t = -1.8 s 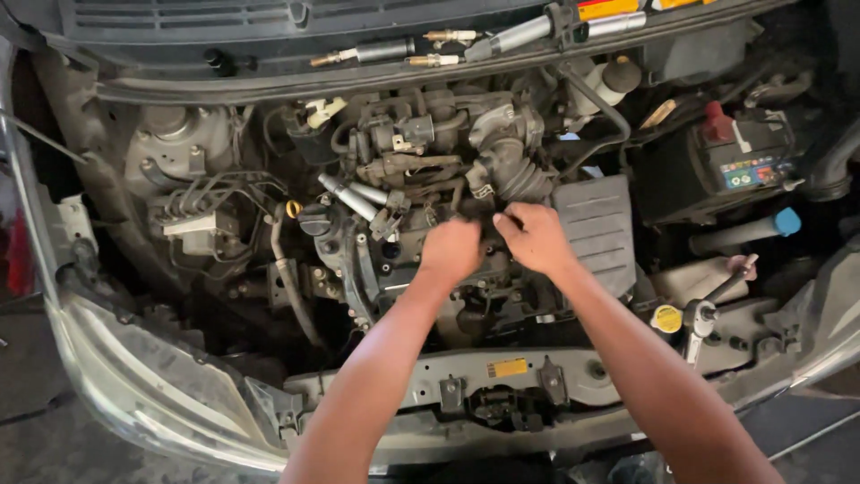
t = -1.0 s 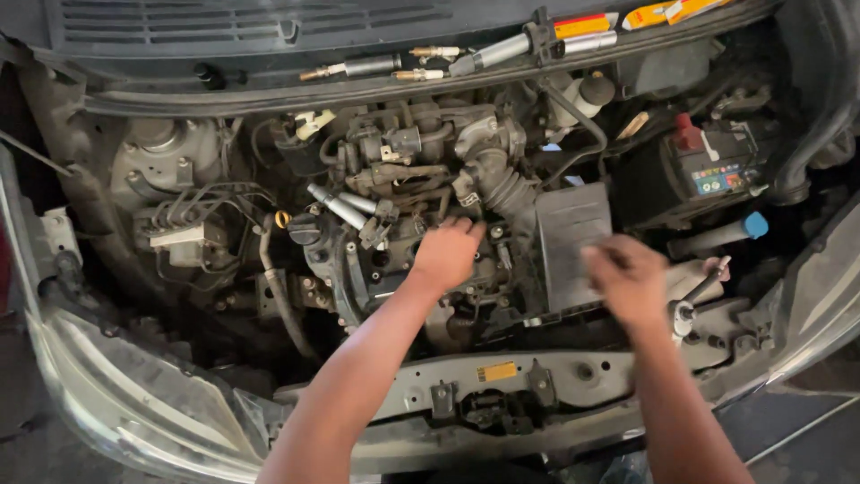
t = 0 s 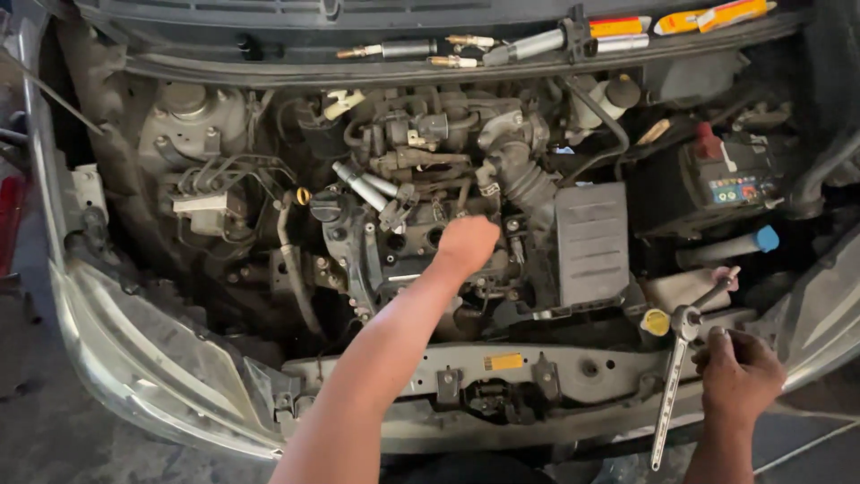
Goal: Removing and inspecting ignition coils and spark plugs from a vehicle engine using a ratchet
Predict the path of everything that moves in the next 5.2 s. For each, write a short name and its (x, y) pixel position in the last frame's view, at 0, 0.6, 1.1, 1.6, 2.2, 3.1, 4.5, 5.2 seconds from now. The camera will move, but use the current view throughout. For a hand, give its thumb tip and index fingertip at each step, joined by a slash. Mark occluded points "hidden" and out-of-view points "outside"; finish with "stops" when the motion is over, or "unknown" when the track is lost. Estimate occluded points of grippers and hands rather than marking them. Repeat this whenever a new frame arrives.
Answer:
dark grey spark plug socket: (407, 48) (407, 48) (407, 48) (404, 52) (403, 50) (490, 116) hidden (530, 218)
left hand: (479, 241)/(481, 243) (481, 245)/(480, 246) (487, 241)/(487, 248) (487, 247)/(487, 252) (480, 250)/(486, 249) (478, 243)/(478, 250) (480, 245)/(462, 211) (485, 241)/(478, 229)
right hand: (720, 332)/(711, 335) (688, 263)/(686, 270) (561, 173)/(567, 172) (415, 53)/(415, 20) (401, 58)/(423, 30) (496, 131)/(515, 104) (481, 244)/(487, 222) (543, 206)/(549, 197)

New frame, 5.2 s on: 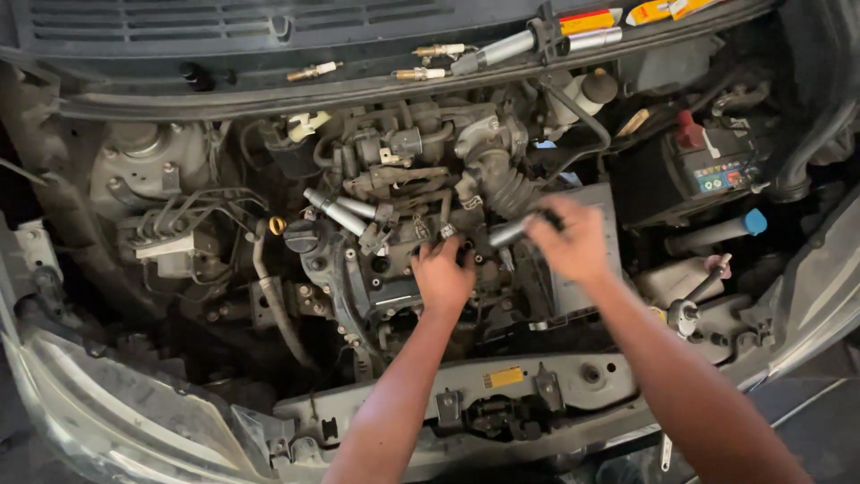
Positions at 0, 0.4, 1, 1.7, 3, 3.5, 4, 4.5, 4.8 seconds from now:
dark grey spark plug socket: (513, 230) (441, 78) (357, 73) (357, 73) (422, 193) (424, 199) (428, 202) (357, 68) (360, 63)
shiny chrome deep socket: (594, 39) (594, 39) (594, 39) (611, 40) hidden hidden (473, 266) (512, 248) (488, 257)
left hand: (469, 252)/(461, 241) (477, 257)/(464, 241) (466, 266)/(474, 239) (463, 253)/(468, 240) (440, 223)/(416, 200) (433, 215)/(421, 205) (447, 218)/(429, 198) (353, 83)/(342, 58) (342, 68)/(339, 46)
right hand: (525, 216)/(531, 206) (469, 74)/(469, 57) (474, 43)/(459, 13) (596, 40)/(606, 26) (422, 253)/(428, 209) (423, 251)/(433, 210) (454, 276)/(437, 246) (503, 260)/(508, 244) (495, 266)/(500, 259)

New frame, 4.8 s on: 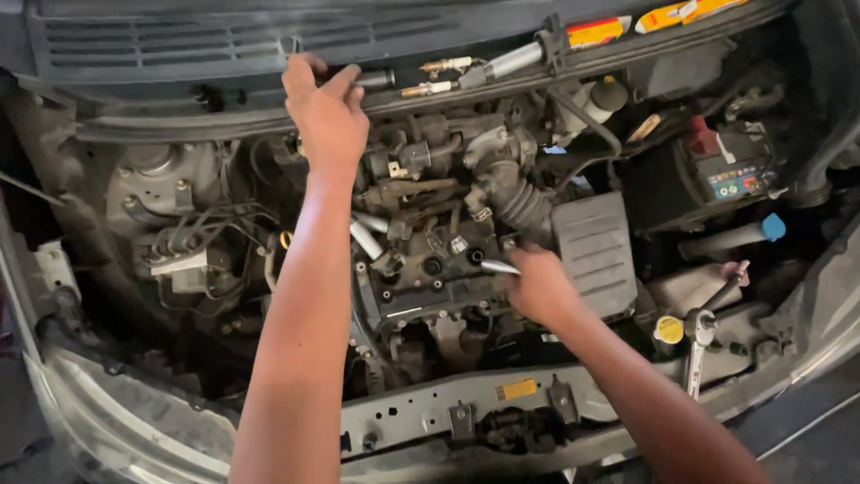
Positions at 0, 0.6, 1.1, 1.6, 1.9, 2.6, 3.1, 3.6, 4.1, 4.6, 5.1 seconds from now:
shiny chrome deep socket: (501, 268) (460, 247) hidden hidden hidden hidden hidden hidden hidden hidden hidden
left hand: (352, 86)/(348, 64) (460, 263)/(458, 246) (478, 271)/(456, 248) (481, 267)/(458, 245) (479, 265)/(459, 244) (487, 277)/(460, 237) (485, 267)/(456, 237) (484, 269)/(461, 228) stops
right hand: (508, 277)/(513, 270) (481, 261)/(483, 258) (487, 266)/(493, 263) (486, 264)/(479, 250) (474, 266)/(488, 247) (486, 267)/(481, 256) (494, 269)/(479, 247) (484, 265)/(485, 254) stops

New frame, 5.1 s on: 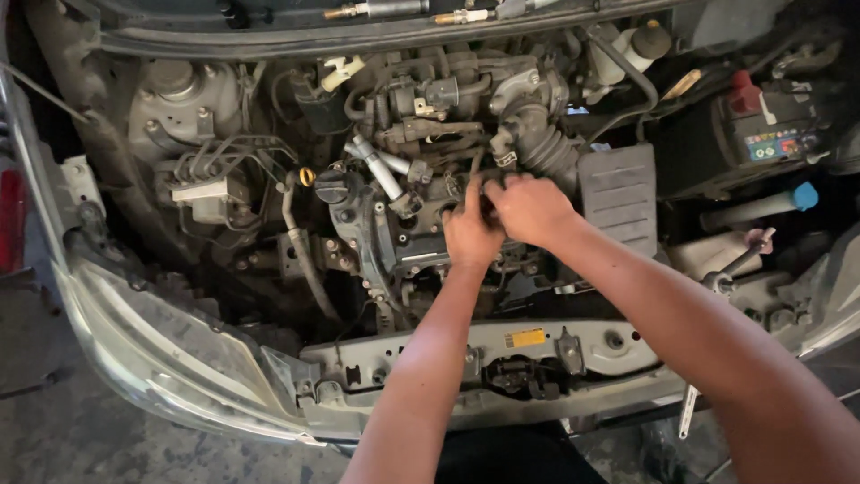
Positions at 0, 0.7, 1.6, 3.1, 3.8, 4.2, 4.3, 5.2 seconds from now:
chrome ratchet wrench: (696, 376) (696, 376) (544, 235) (511, 256) (547, 225) (546, 215) (562, 223) (487, 259)
left hand: (499, 216)/(479, 180) (519, 209)/(491, 195) (498, 216)/(507, 195) (511, 190)/(506, 199) (478, 167)/(508, 193) (493, 170)/(500, 202) (501, 181)/(506, 202) (503, 191)/(500, 203)
right hand: (504, 213)/(501, 199) (730, 310)/(744, 317) (556, 252)/(550, 251) (508, 222)/(503, 231) (535, 190)/(535, 187) (510, 192)/(518, 187) (509, 192)/(520, 183) (480, 278)/(493, 271)

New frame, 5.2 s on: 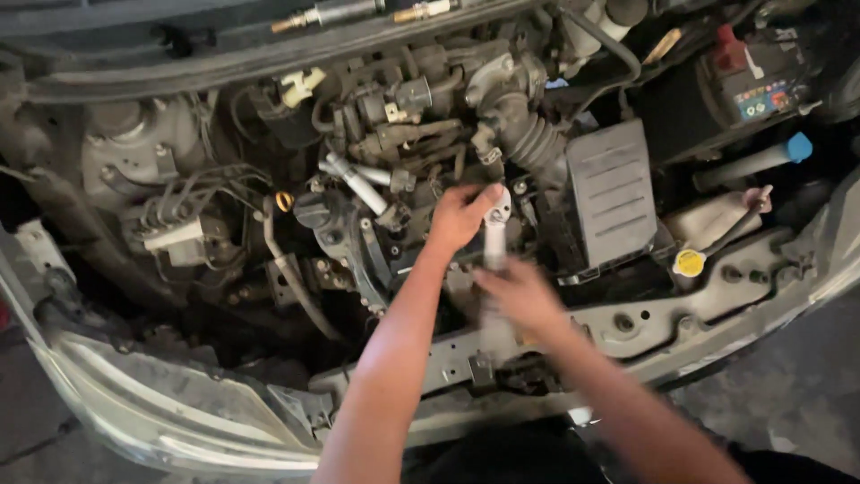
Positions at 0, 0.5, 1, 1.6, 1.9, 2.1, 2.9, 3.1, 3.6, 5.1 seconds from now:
chrome ratchet wrench: (494, 266) (493, 270) (528, 250) (485, 267) (569, 220) (524, 266) (545, 241) (540, 247) (502, 269) (518, 237)
left hand: (500, 189)/(498, 201) (484, 219)/(492, 204) (493, 205)/(492, 204) (486, 210)/(487, 205) (492, 204)/(489, 202) (485, 208)/(483, 203) (489, 209)/(489, 203) (490, 207)/(488, 202) (481, 211)/(489, 198) (477, 222)/(480, 191)
right hand: (486, 280)/(498, 269) (480, 267)/(498, 258) (515, 260)/(525, 235) (478, 266)/(496, 261) (559, 244)/(559, 234) (512, 264)/(526, 253) (499, 217)/(500, 177) (501, 213)/(499, 175) (497, 211)/(509, 187) (505, 209)/(521, 189)

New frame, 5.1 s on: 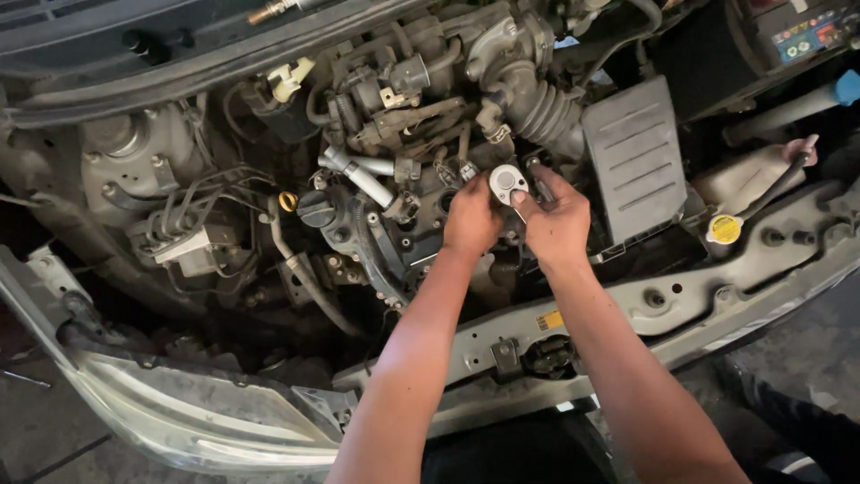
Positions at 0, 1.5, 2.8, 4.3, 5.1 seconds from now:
chrome ratchet wrench: (535, 222) (628, 219) (539, 220) (548, 213) (572, 225)
left hand: (490, 208)/(490, 174) (502, 186)/(496, 179) (453, 213)/(451, 207) (467, 213)/(439, 193) (471, 213)/(452, 195)
right hand: (518, 193)/(534, 169) (608, 184)/(602, 174) (519, 205)/(520, 186) (475, 187)/(479, 165) (499, 196)/(502, 172)

